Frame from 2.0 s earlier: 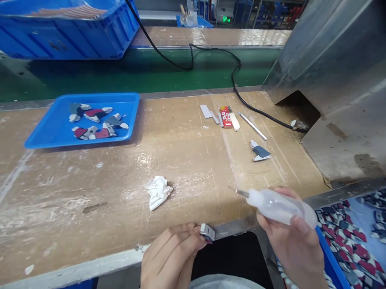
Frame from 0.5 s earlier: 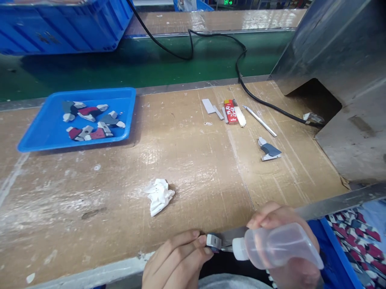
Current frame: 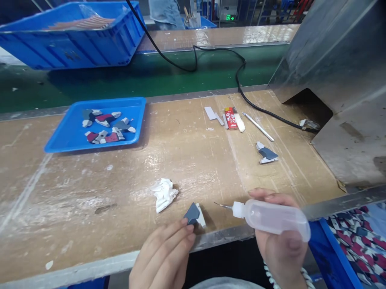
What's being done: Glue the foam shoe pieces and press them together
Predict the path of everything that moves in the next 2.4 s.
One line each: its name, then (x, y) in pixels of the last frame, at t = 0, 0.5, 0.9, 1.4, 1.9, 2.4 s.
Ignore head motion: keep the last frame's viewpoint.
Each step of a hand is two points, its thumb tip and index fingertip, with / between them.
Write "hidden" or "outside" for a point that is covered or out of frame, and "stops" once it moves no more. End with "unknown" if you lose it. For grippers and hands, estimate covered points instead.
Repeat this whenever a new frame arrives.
clear plastic glue bottle with needle tip: (273, 218) (261, 223) (252, 223) (247, 218) (259, 218) (260, 183)
right hand: (290, 237)/(269, 205) (246, 219)/(257, 211) (231, 226)/(247, 213) (233, 219)/(244, 209) (245, 213)/(253, 206) (260, 195)/(268, 170)

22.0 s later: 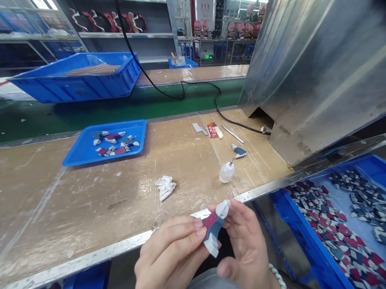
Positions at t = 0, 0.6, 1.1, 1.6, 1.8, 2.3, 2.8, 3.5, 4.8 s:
blue-grey and white foam shoe piece: (215, 227) (214, 238) (212, 241) (217, 252) (215, 252) (216, 260) outside outside outside
left hand: (208, 235)/(206, 236) (215, 248)/(206, 213) (212, 250)/(211, 217) (218, 255)/(214, 229) (212, 251)/(212, 227) (219, 281)/(212, 242) outside outside outside
right hand: (221, 283)/(230, 204) (208, 266)/(219, 217) (209, 274)/(214, 226) (213, 280)/(221, 237) (212, 280)/(215, 238) outside/(220, 241) outside outside outside

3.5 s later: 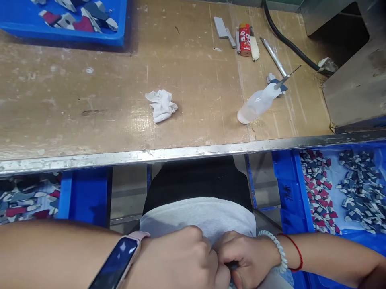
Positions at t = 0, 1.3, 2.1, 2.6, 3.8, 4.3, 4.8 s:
blue-grey and white foam shoe piece: (230, 266) (232, 271) (232, 267) (234, 270) (231, 267) (233, 267) (230, 283)
left hand: (210, 277)/(203, 282) outside/(201, 272) (211, 287)/(205, 281) outside/(205, 286) (212, 288)/(207, 282) outside/(211, 282) outside/(214, 277)
right hand: outside/(231, 279) outside/(227, 268) outside/(220, 276) outside/(224, 278) outside/(212, 276) outside/(212, 273) outside/(219, 271)

